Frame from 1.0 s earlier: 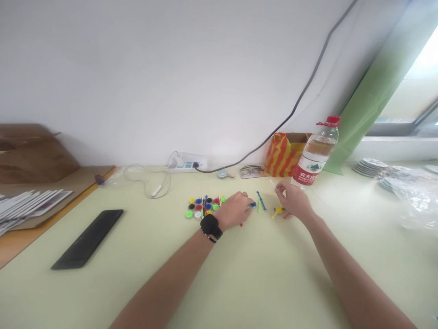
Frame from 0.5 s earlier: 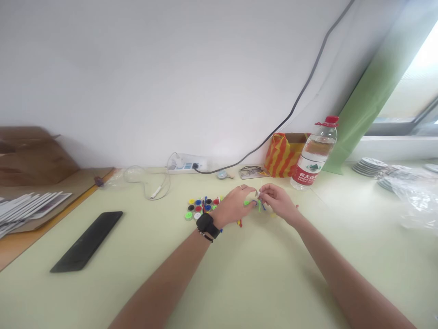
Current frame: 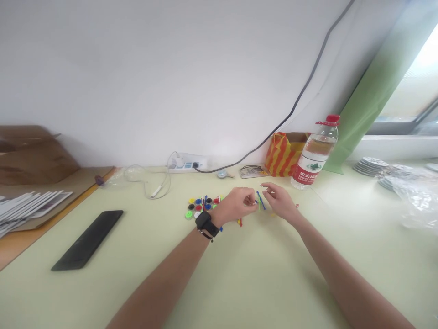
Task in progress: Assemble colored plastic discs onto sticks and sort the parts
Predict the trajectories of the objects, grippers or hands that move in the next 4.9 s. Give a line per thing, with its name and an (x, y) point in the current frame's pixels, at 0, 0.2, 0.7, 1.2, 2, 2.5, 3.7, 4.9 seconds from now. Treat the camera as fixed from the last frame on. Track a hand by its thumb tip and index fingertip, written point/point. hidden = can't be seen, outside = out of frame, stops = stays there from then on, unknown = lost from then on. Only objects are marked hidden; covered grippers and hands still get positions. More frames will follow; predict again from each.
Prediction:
black plastic disc: hidden hidden hidden hidden hidden (285, 206) (289, 205) (264, 195)
black plastic stick: hidden hidden hidden hidden hidden (282, 209) (288, 205) (265, 190)
yellow plastic disc: hidden hidden hidden hidden (279, 209) (273, 193) (254, 207) (254, 207)
yellow plastic stick: hidden hidden hidden hidden (276, 212) (270, 195) hidden hidden
white plastic disc: (253, 202) (250, 211) hidden hidden hidden hidden (246, 207) (246, 207)
left hand: (258, 208)/(256, 207) (255, 219)/(254, 217) (251, 215)/(255, 215) (253, 218)/(255, 220) (251, 212)/(258, 206) (258, 205)/(262, 191) (252, 210)/(256, 203) (264, 199)/(267, 192)
right hand: (263, 193)/(260, 189) (266, 198)/(263, 194) (262, 204)/(259, 202) (264, 206)/(257, 203) (282, 211)/(279, 209) (272, 196)/(272, 196) (289, 206)/(286, 205) (259, 189)/(261, 196)

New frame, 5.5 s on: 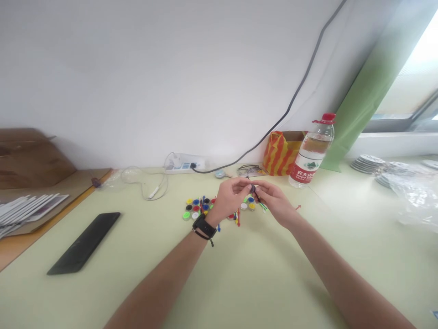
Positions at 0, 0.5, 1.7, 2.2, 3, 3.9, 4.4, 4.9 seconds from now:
red plastic disc: (290, 212) (290, 212) (290, 212) (296, 211) (254, 196) (253, 214) stops
red plastic stick: (289, 214) (289, 214) (289, 214) (296, 211) (258, 191) (257, 205) (257, 211) hidden
black plastic disc: (253, 189) (252, 196) (251, 215) (247, 214) (242, 213) stops
black plastic stick: (254, 190) (253, 199) (258, 206) (258, 206) hidden (259, 204) (256, 211) (255, 211)
left hand: (254, 189)/(255, 184) (256, 201)/(257, 198) (257, 222)/(261, 220) (248, 218)/(256, 214) (255, 202)/(260, 200) (257, 214)/(255, 211) (250, 215)/(245, 207) (252, 214)/(247, 207)
right hand: (255, 188)/(250, 185) (255, 200)/(256, 199) (290, 208)/(283, 208) (294, 213)/(295, 212) (258, 198)/(255, 198) (260, 206)/(255, 204) (258, 209)/(253, 208) (254, 207)/(250, 206)

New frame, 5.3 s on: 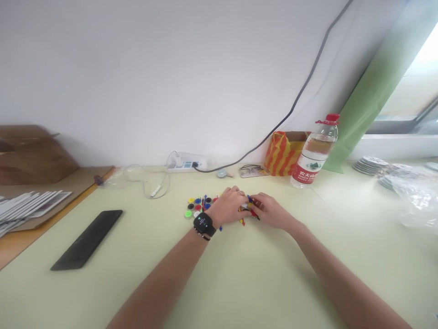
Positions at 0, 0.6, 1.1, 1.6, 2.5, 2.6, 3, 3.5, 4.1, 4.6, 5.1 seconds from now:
left hand: (252, 213)/(248, 206) (225, 183)/(226, 180) (213, 189)/(213, 182) (201, 208)/(202, 194) (170, 189)/(165, 200) (167, 187)/(159, 202) (166, 198)/(165, 198) (163, 206)/(161, 203) (163, 188)/(172, 188) (172, 191)/(176, 191) (182, 195)/(181, 194)
right hand: (252, 206)/(248, 205) (245, 211)/(239, 198) (242, 210)/(236, 201) (244, 208)/(240, 194) (270, 187)/(272, 196) (269, 188)/(276, 199) (272, 195)/(271, 194) (279, 205)/(276, 199) (267, 200)/(264, 196) (262, 208)/(259, 204) (256, 200)/(248, 200)

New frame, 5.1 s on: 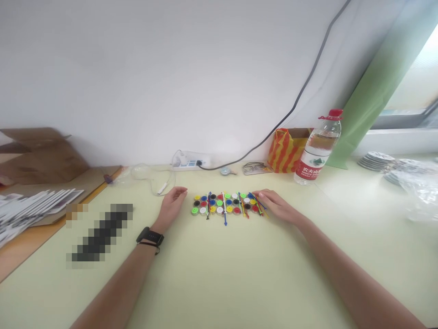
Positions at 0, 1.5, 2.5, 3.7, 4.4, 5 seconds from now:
red plastic disc: (255, 208) (255, 208) (241, 243) (237, 233) (236, 230) (236, 230)
red plastic stick: (259, 207) (261, 208) (243, 214) (230, 238) (247, 230) (248, 230)
left hand: (188, 192)/(187, 191) (223, 207)/(223, 207) (244, 249)/(245, 245) (242, 241)/(241, 232) stops
right hand: (260, 195)/(251, 196) (258, 210)/(257, 211) (251, 219)/(240, 220) (245, 235)/(234, 224) (242, 234)/(244, 233) (241, 233)/(245, 233)

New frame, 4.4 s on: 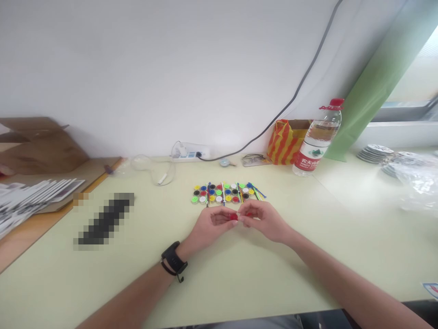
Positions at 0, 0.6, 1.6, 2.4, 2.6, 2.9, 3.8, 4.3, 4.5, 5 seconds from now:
red plastic stick: (244, 216) (245, 216) (237, 217) (236, 215) (234, 214) (237, 216) (234, 211) (233, 213) (236, 213) (237, 214)
left hand: (239, 223)/(240, 216) (239, 223)/(240, 217) (233, 214)/(233, 208) (231, 213)/(231, 207) (232, 212)/(231, 207) (235, 215)/(235, 209) (230, 207)/(232, 205) (230, 207)/(229, 204) (232, 210)/(232, 208) (235, 215)/(236, 207)
right hand: (239, 219)/(241, 219) (238, 219)/(242, 219) (245, 208)/(241, 206) (246, 208)/(239, 196) (248, 203)/(250, 228) (241, 215)/(241, 210) (244, 212)/(241, 189) (247, 201)/(256, 227) (244, 206)/(247, 212) (243, 211)/(239, 193)

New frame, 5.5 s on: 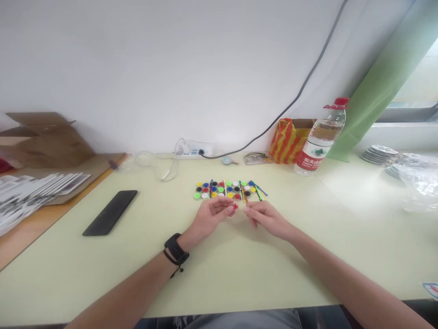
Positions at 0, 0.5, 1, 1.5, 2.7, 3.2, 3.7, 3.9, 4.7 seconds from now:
right hand: (245, 208)/(256, 228) (241, 213)/(240, 203) (257, 192)/(261, 216) (250, 202)/(242, 195) (244, 210)/(240, 194) (250, 203)/(251, 217) (245, 209)/(240, 206) (246, 206)/(245, 186) (239, 213)/(240, 212)

